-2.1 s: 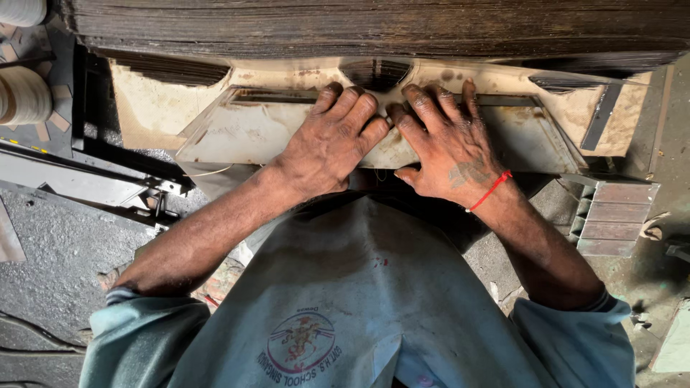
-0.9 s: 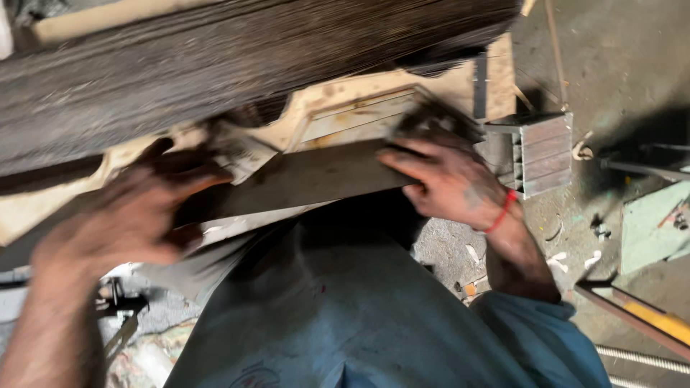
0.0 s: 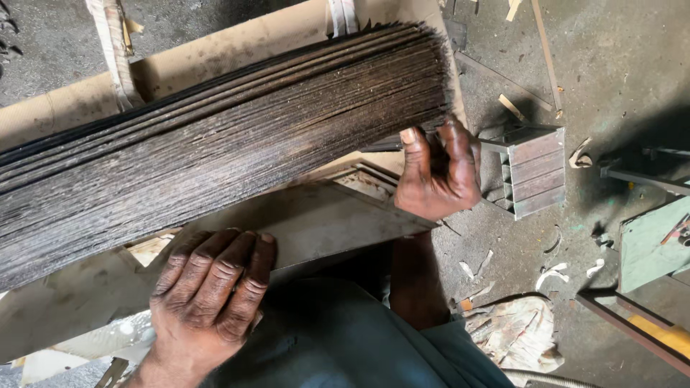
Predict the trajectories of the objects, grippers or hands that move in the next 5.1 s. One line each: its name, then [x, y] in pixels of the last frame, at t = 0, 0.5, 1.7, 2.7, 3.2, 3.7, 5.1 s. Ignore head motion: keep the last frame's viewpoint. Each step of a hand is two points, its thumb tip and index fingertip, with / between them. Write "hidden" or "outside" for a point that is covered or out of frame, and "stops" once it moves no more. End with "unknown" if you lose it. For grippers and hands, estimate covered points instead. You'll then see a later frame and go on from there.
notched grey metal lamination sheet: [162, 278] [207, 231] [294, 191] [183, 216] [154, 218] [129, 237] [136, 240]
left hand: [252, 268]/[267, 237] [240, 233]/[256, 190] [333, 184]/[331, 164] [180, 210]/[160, 212] [108, 228]/[111, 223] [92, 253]/[81, 259] [87, 237]/[86, 251]
right hand: [411, 130]/[447, 119] [411, 137]/[447, 132] [417, 161]/[440, 124] [482, 112]/[502, 99] unknown

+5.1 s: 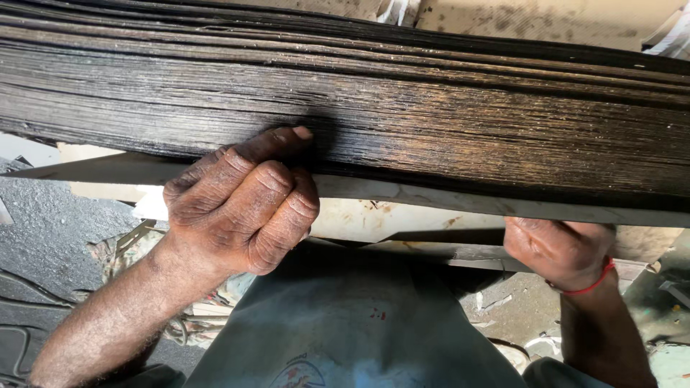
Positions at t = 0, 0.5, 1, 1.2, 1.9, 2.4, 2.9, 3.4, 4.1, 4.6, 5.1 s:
notched grey metal lamination sheet: [350, 188] [352, 186] [357, 181] [361, 181] [356, 184] [356, 172] [348, 142] [349, 142] [349, 154] [348, 135] [378, 136]
knife with flat black handle: hidden [452, 219] [443, 223] [462, 217] [451, 221] [465, 217] [585, 226] [556, 220] [521, 215] [520, 198] [511, 198]
left hand: [301, 157]/[300, 175] [288, 162]/[297, 176] [291, 161]/[296, 176] [281, 163]/[293, 175] [290, 173]/[294, 182] [279, 152]/[297, 165] [284, 157]/[291, 173] [266, 164]/[263, 176] [264, 168]/[246, 185] [253, 147]/[235, 160] [231, 139]/[229, 147]
right hand: [515, 208]/[509, 199] [472, 243]/[464, 224] [459, 251]/[450, 227] [490, 245]/[465, 217] [456, 242]/[453, 216] [496, 247]/[480, 221] [665, 193]/[681, 185] [618, 187]/[640, 208] [588, 183]/[605, 193] [590, 158]/[597, 172] [591, 163]/[593, 175]

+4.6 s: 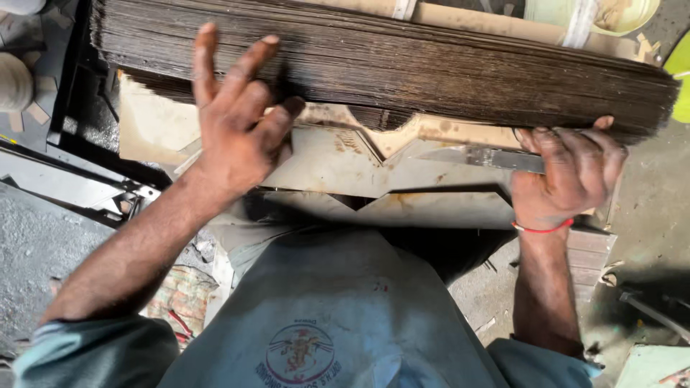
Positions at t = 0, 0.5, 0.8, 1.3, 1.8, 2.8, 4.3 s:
notched grey metal lamination sheet: [361, 106] [382, 109] hidden hidden hidden hidden hidden
notched grey metal lamination sheet: [377, 213] [377, 213] [377, 213] [358, 217] [419, 189] [251, 99] [138, 78]
knife with flat black handle: [485, 157] [481, 154] [653, 178] [571, 177] stops
left hand: [292, 109]/[279, 116] [269, 112]/[270, 114] [253, 113]/[258, 103] [262, 113]/[267, 101] unknown
right hand: [527, 130]/[532, 134] [528, 130]/[530, 136] [625, 156]/[636, 155] [394, 228]/[392, 197] [503, 184]/[490, 170] [308, 114]/[313, 98] [264, 125]/[241, 88]

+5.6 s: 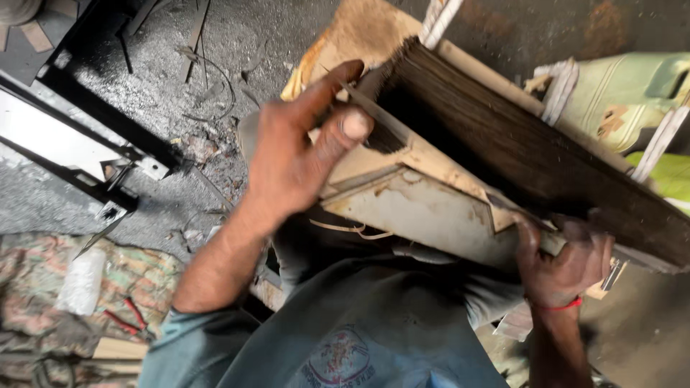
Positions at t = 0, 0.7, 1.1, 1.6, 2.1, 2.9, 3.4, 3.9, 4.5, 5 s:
notched grey metal lamination sheet: [498, 210] [502, 194] [496, 205] [485, 197] [521, 211] [529, 224] [529, 227] [529, 223] [527, 222] [525, 218]
knife with flat black handle: hidden hidden [631, 286] [631, 286] [631, 286] [541, 274] hidden hidden [564, 259] [556, 256]
left hand: [359, 123]/[348, 78] [278, 94]/[308, 95] [270, 110]/[283, 98] [418, 170]/[425, 128] [484, 208]/[512, 196] [504, 212]/[517, 213] [503, 211]/[517, 212] [500, 213]/[518, 211] [505, 196]/[513, 208] [506, 200]/[512, 209]
right hand: [519, 213]/[560, 211] [549, 222]/[571, 226] [559, 233]/[571, 234] [560, 233]/[558, 227] [596, 281]/[637, 287] [521, 299]/[534, 293] [530, 278]/[552, 271] [555, 278]/[551, 258] [534, 286]/[534, 269] [542, 271]/[550, 263]

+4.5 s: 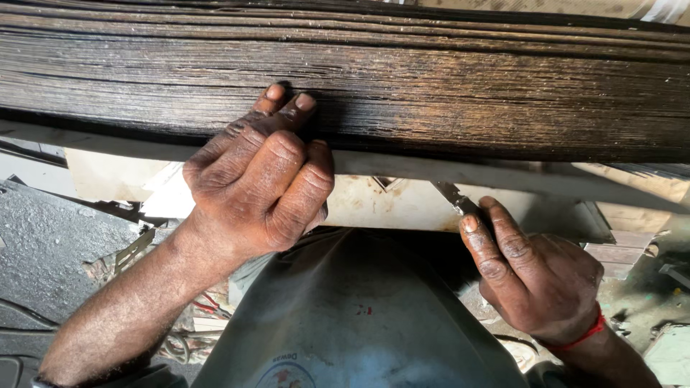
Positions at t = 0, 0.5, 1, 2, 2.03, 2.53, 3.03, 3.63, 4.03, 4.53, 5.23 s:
notched grey metal lamination sheet: [361, 164] [359, 158] [359, 159] [364, 152] [362, 152] [364, 153] [367, 126] [355, 142] [356, 138] [366, 135] [361, 111]
knife with flat black handle: [461, 203] [488, 190] [510, 182] [463, 201] [468, 200] [569, 190] [663, 182] stops
left hand: [301, 137]/[318, 152] [319, 140]/[325, 152] [336, 150]/[330, 153] [301, 134]/[316, 142] [302, 136]/[317, 142] [309, 139]/[321, 136] [167, 119]/[106, 98] [196, 148]/[138, 130] [214, 144]/[160, 133] [233, 139]/[183, 129] [231, 117]/[187, 125]
right hand: [488, 236]/[472, 214] [512, 208]/[513, 197] [545, 218]/[524, 191] [487, 225]/[482, 212] [494, 226]/[489, 212] [660, 241]/[667, 235] [630, 193]/[669, 192] [547, 149]/[519, 162] [557, 149]/[527, 157] [559, 152]/[535, 151] [545, 150]/[545, 144]

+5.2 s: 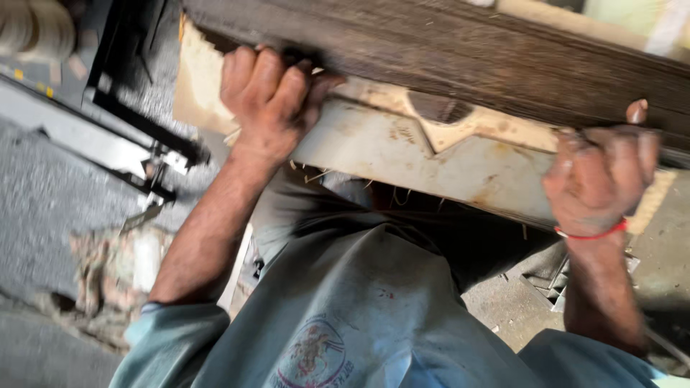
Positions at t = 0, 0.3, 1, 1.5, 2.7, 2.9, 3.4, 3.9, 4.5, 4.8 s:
notched grey metal lamination sheet: [429, 175] [429, 175] [429, 175] [429, 175] [429, 175] [429, 175] [422, 177] [420, 196] [427, 176] [423, 193]
left hand: [329, 80]/[298, 76] [312, 71]/[292, 68] [283, 64]/[265, 49] [276, 72]/[251, 56] [421, 92]/[411, 39] [403, 123]/[397, 80] [381, 187]/[394, 111] [372, 215]/[396, 134] [350, 167]/[363, 143] [227, 138]/[87, 83]
right hand: [562, 146]/[562, 143] [604, 148]/[600, 144] [555, 150]/[601, 143] [542, 158]/[634, 151] [498, 136]/[618, 160] [490, 164]/[581, 144] [436, 206]/[445, 153] [437, 220]/[445, 176] [463, 178]/[456, 168] [469, 217]/[474, 206]

